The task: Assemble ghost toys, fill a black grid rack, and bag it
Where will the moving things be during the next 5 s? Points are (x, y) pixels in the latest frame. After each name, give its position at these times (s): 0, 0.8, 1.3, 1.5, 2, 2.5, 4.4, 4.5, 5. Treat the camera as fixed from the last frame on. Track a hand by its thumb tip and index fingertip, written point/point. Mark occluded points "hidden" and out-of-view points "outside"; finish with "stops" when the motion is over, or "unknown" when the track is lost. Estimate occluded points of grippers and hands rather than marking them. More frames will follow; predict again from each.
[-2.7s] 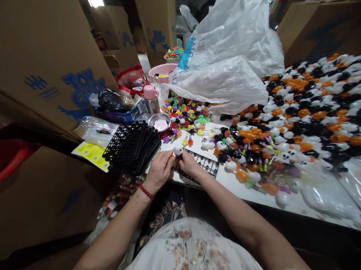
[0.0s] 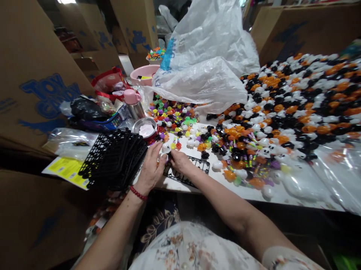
black-headed toy: hidden hidden (185, 143) (180, 142) (171, 143) (169, 142) (177, 142) stops
orange pumpkin toy: (230, 175) (230, 175) (230, 175) (230, 175) (230, 175) (230, 175) hidden hidden (219, 173)
left hand: (164, 156)/(165, 144) (171, 153)/(171, 143) (170, 154)/(171, 143) (171, 154)/(171, 143) (170, 155)/(170, 143) (165, 146)/(165, 139) (160, 146)/(161, 139) (164, 164)/(166, 156) (183, 186)/(184, 176)
right hand: (170, 159)/(167, 158) (225, 159)/(226, 162) (185, 156)/(183, 154) (177, 152)/(176, 149) (175, 151)/(172, 149) (173, 152)/(170, 150) (194, 152)/(192, 147) (219, 161)/(214, 157) (229, 181)/(224, 176)

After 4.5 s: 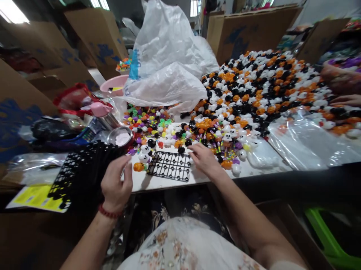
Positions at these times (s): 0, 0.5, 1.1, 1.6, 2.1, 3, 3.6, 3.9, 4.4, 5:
black grid rack: (169, 166) (170, 166) (172, 166) (172, 165) (171, 166) (172, 164) (168, 163) (168, 163) (174, 161) (172, 158)
orange pumpkin toy: hidden (190, 164) (155, 166) (157, 172) (156, 171) stops
white ghost toy: hidden (188, 166) (188, 166) (188, 166) (188, 166) (182, 153) (163, 163) (166, 162) (161, 159) (157, 158)
left hand: (133, 167)/(136, 159) (164, 185)/(163, 175) (160, 189)/(158, 179) (159, 189)/(159, 178) (158, 179)/(146, 167) (152, 176)/(148, 164) (156, 176)/(154, 162) (155, 176)/(155, 163) (155, 174)/(158, 162) (156, 171)/(156, 157)
right hand: (189, 153)/(185, 151) (203, 169)/(198, 166) (157, 174)/(157, 175) (160, 176)/(159, 177) (160, 175)/(160, 177) (192, 153)/(191, 154) (174, 161)/(174, 162) (175, 161)/(174, 162) (161, 166)/(160, 166) (160, 166)/(158, 166)

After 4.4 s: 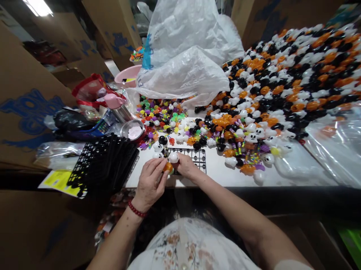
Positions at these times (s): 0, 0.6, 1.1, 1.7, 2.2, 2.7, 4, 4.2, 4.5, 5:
black grid rack: (188, 160) (186, 158) (184, 163) (184, 163) (181, 164) (184, 164) stops
white ghost toy: (174, 157) (169, 155) hidden hidden (167, 155) stops
black-headed toy with green base: hidden hidden hidden (192, 132) (178, 146) (175, 146) (172, 146) (171, 144) (170, 145) (168, 148)
left hand: (166, 172)/(170, 160) (168, 169)/(168, 155) (170, 165)/(170, 151) (170, 165)/(169, 151) (166, 163)/(167, 150) (167, 163)/(169, 150) (172, 156)/(172, 142) (167, 155)/(169, 141) stops
right hand: (173, 163)/(172, 162) (171, 162)/(169, 162) (209, 138)/(206, 137) (196, 135)/(197, 134) (186, 153)/(184, 152) (174, 155)/(173, 154) (173, 155)/(169, 153) stops

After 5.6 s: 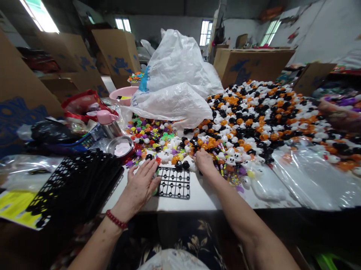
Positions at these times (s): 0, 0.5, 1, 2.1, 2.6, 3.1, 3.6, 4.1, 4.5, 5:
black-headed toy: hidden (177, 154) (160, 160) (159, 157) stops
white ghost toy: hidden hidden hidden hidden (180, 168) (181, 176) (177, 172) (164, 180) (162, 185) (159, 183)
left hand: (158, 177)/(160, 164) (156, 173)/(158, 162) (157, 174)/(159, 163) (173, 221)/(178, 206) (170, 213)/(171, 198) (169, 215)/(170, 198) (170, 217)/(169, 199) (169, 215)/(168, 199) (168, 215)/(168, 198) (166, 211)/(169, 199)
right hand: (193, 156)/(197, 156) (171, 162)/(171, 161) (161, 167)/(158, 165) (195, 154)/(194, 153) (172, 183)/(174, 180) (168, 190)/(171, 189) (165, 188)/(169, 184) (162, 194)/(160, 189) (161, 191)/(161, 193) (172, 187)/(169, 182)

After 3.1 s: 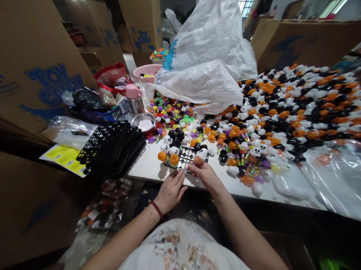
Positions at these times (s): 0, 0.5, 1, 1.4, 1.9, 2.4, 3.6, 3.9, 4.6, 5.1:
black grid rack: (186, 159) (186, 160) (188, 158) (188, 158) (189, 157) (190, 158) (195, 159) (198, 159) (196, 158) (195, 158)
white ghost toy: (202, 154) (198, 151) (184, 157) (182, 161) (178, 157) stops
left hand: (185, 187)/(187, 174) (185, 189)/(186, 174) (184, 187)/(185, 174) (183, 187)/(186, 173) (182, 184)/(187, 174) (183, 183)/(186, 173) (185, 162)/(189, 151) (184, 160)/(189, 150) (185, 158)/(193, 146) (186, 157)/(189, 145)
right hand: (188, 165)/(189, 166) (185, 163)/(188, 162) (180, 169)/(179, 164) (180, 166)/(180, 167) (191, 165)/(188, 160) (237, 155)/(236, 153) (206, 156)/(202, 155) (194, 150)/(194, 151) (190, 150)/(184, 148) (221, 148)/(218, 148)

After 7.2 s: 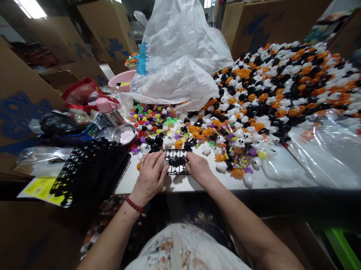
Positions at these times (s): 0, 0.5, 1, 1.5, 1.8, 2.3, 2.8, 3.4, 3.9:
black-headed toy: (176, 161) (176, 161) (182, 151) (167, 154) (168, 159) hidden hidden hidden hidden
orange-headed toy: hidden hidden hidden hidden hidden (194, 131) (192, 133) (177, 145) hidden
right hand: (188, 162)/(186, 160) (188, 163)/(184, 160) (176, 161)/(179, 159) (170, 163)/(167, 161) (169, 164)/(166, 163) (194, 144)/(193, 143) (197, 146)/(195, 145) (181, 156)/(178, 152) unknown

